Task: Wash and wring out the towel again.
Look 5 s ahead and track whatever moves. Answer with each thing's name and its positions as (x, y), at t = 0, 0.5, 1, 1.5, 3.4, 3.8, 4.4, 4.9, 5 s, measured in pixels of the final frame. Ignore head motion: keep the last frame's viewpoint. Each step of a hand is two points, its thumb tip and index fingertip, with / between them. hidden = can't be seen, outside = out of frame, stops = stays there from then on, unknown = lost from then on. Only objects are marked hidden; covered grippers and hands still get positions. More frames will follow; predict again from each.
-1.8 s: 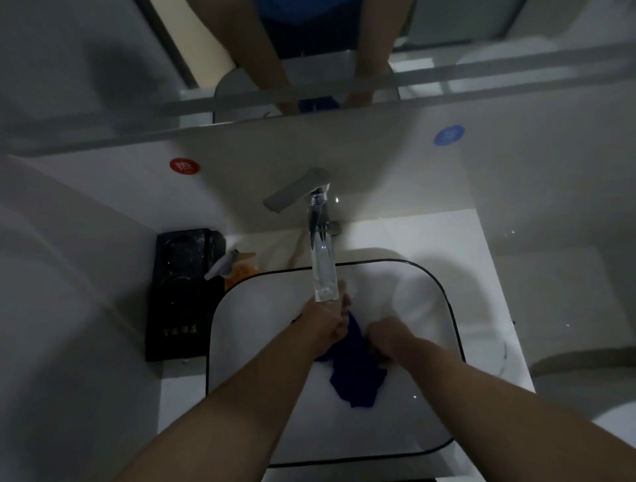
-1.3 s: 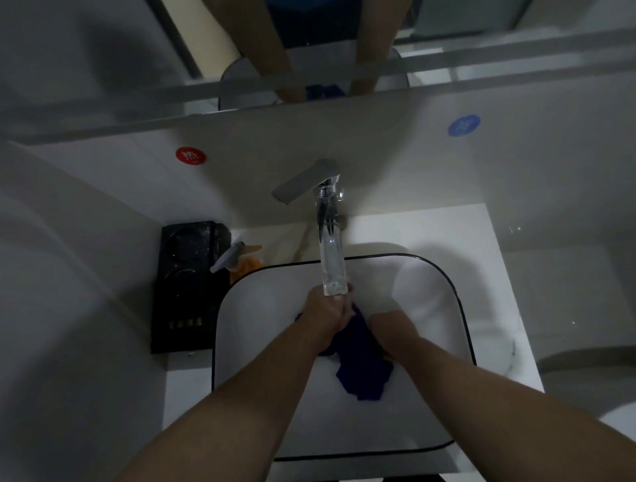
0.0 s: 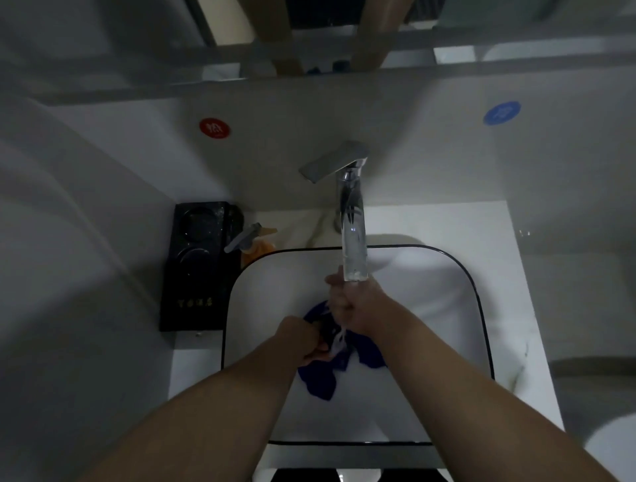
blue towel: (333, 350) (332, 344) (344, 321) (351, 330) (349, 329) (350, 328) (341, 322) (357, 331) (356, 332)
left hand: (319, 328)/(322, 341) (317, 330)/(321, 345) (342, 352)/(328, 308) (327, 324)/(326, 315) (339, 318)/(332, 319) (329, 319)/(327, 317) (327, 305)/(334, 311) (364, 306)/(367, 315) (355, 318)/(355, 320)
right hand: (338, 287)/(332, 285) (347, 319)/(350, 356) (356, 319)/(372, 308) (360, 297)/(370, 315) (361, 303)/(352, 306) (352, 297)/(342, 314) (351, 303)/(354, 304) (371, 243)/(346, 197) (332, 232)/(304, 165)

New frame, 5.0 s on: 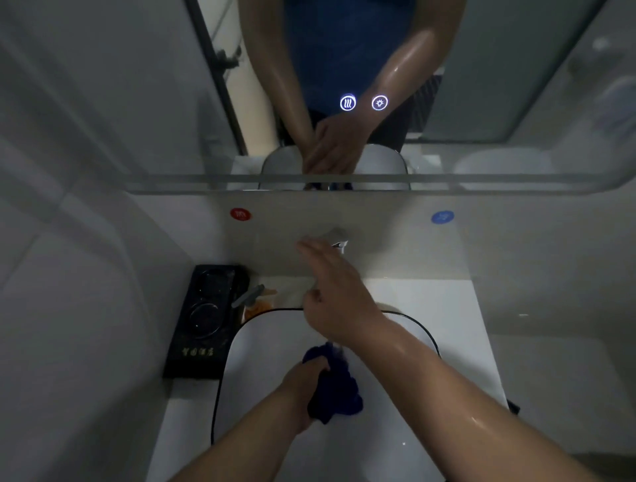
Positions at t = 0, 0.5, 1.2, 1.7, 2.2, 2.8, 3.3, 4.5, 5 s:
blue towel: (335, 384) (293, 397) (331, 393) (336, 405) (324, 400) (325, 405) (333, 433) (334, 428) (336, 424)
chrome faucet lever: (324, 244) (318, 255) stops
left hand: (334, 370)/(335, 373) (293, 383)/(299, 359) (364, 401)/(345, 373) (358, 429)/(351, 428) (351, 406)/(356, 404) (354, 421)/(353, 425) (380, 445)/(359, 463) (358, 475)/(338, 419) (344, 450)/(341, 457)
right hand: (315, 292)/(299, 245) (311, 364)/(314, 338) (341, 351)/(317, 368) (360, 378)/(341, 354) (354, 409)/(350, 406) (364, 426)/(344, 363) (350, 436)/(332, 361) (348, 450)/(338, 407) (355, 432)/(337, 398)

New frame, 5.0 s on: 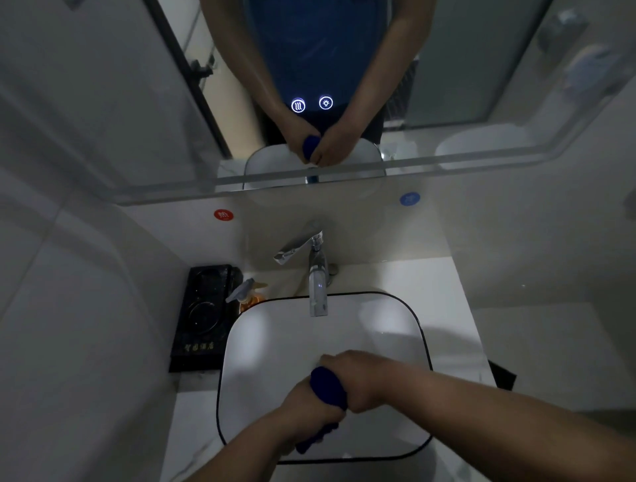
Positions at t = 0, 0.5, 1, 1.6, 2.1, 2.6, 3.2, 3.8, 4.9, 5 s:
blue towel: (327, 396) (333, 376) (322, 386) (332, 398) (335, 372) (322, 380) (328, 372) (336, 373) (318, 369) (318, 363)
left hand: (336, 417)/(332, 422) (341, 386)/(328, 376) (341, 403)/(330, 403) (334, 419)/(326, 420) (344, 377)/(329, 362) (338, 405)/(331, 405) (325, 333)/(330, 380) (332, 337)/(317, 365) (330, 342)/(317, 372) (322, 335)/(310, 362)
right hand: (345, 401)/(327, 373) (354, 391)/(352, 390) (346, 412)/(324, 349) (352, 399)/(332, 376) (352, 381)/(354, 374) (342, 392)/(322, 340) (327, 380)/(325, 350) (327, 406)/(340, 386) (316, 383)/(312, 370) (313, 386)/(313, 378)

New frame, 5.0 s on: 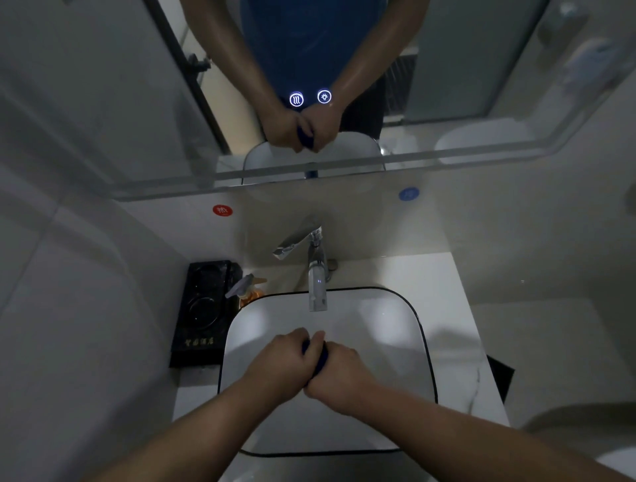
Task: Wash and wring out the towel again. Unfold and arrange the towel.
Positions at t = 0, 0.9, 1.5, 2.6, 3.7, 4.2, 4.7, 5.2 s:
blue towel: (317, 358) (330, 369) (335, 371) (352, 347) outside outside (391, 420) outside
left hand: (321, 329)/(309, 356) (325, 328)/(311, 355) (341, 350)/(332, 346) (317, 319)/(334, 333) outside (244, 411)/(260, 434) (175, 376)/(195, 359) outside/(234, 343)
right hand: (313, 380)/(313, 373) (319, 398)/(318, 391) (328, 406)/(324, 392) (362, 321)/(345, 314) outside unknown

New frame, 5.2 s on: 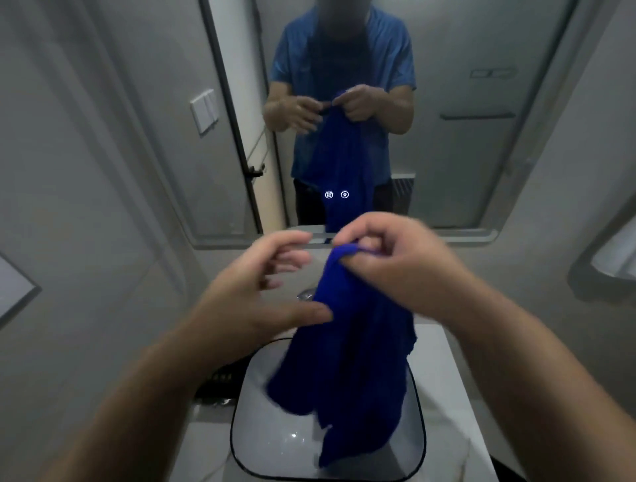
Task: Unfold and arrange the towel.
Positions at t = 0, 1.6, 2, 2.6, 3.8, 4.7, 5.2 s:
blue towel: (350, 358) (201, 305) (303, 388) (341, 367) (282, 309) (295, 339) (308, 351)
right hand: (340, 256)/(336, 248) (406, 405)/(397, 405) (411, 354)/(396, 358) (355, 340)/(324, 319) (361, 356)/(349, 338) (366, 386)/(372, 381) (391, 361)/(375, 365)

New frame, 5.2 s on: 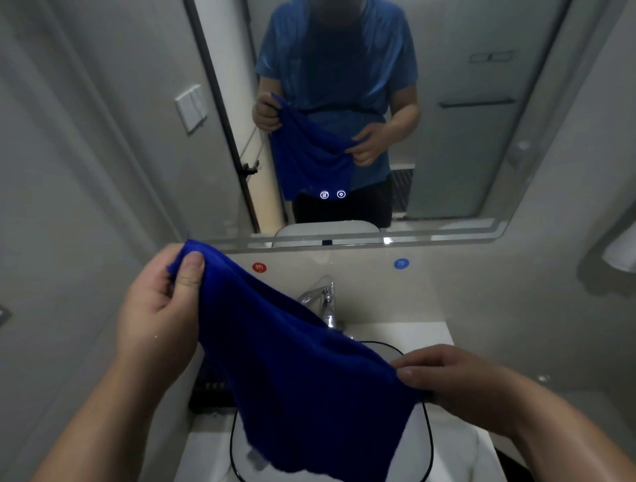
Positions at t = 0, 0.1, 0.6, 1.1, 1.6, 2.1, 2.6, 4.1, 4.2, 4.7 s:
blue towel: (303, 378) (303, 372) (315, 349) (338, 360) (327, 417) (317, 394) (371, 452) (327, 374) (339, 380) (332, 424)
left hand: (194, 254)/(209, 275) (190, 260)/(209, 279) (188, 280)/(211, 291) (232, 317)/(242, 331) (320, 350)/(326, 338) (272, 323)/(289, 315) (370, 405)/(364, 359) (191, 272)/(203, 301) (218, 298)/(229, 316) (353, 371)/(342, 362)
right hand: (395, 382)/(378, 386) (401, 382)/(381, 376) (455, 294)/(447, 298) (437, 281)/(430, 279) (373, 361)/(333, 331) (365, 323)/(347, 335) (346, 324)/(332, 353) (450, 349)/(423, 343) (447, 334)/(426, 335) (350, 375)/(340, 327)

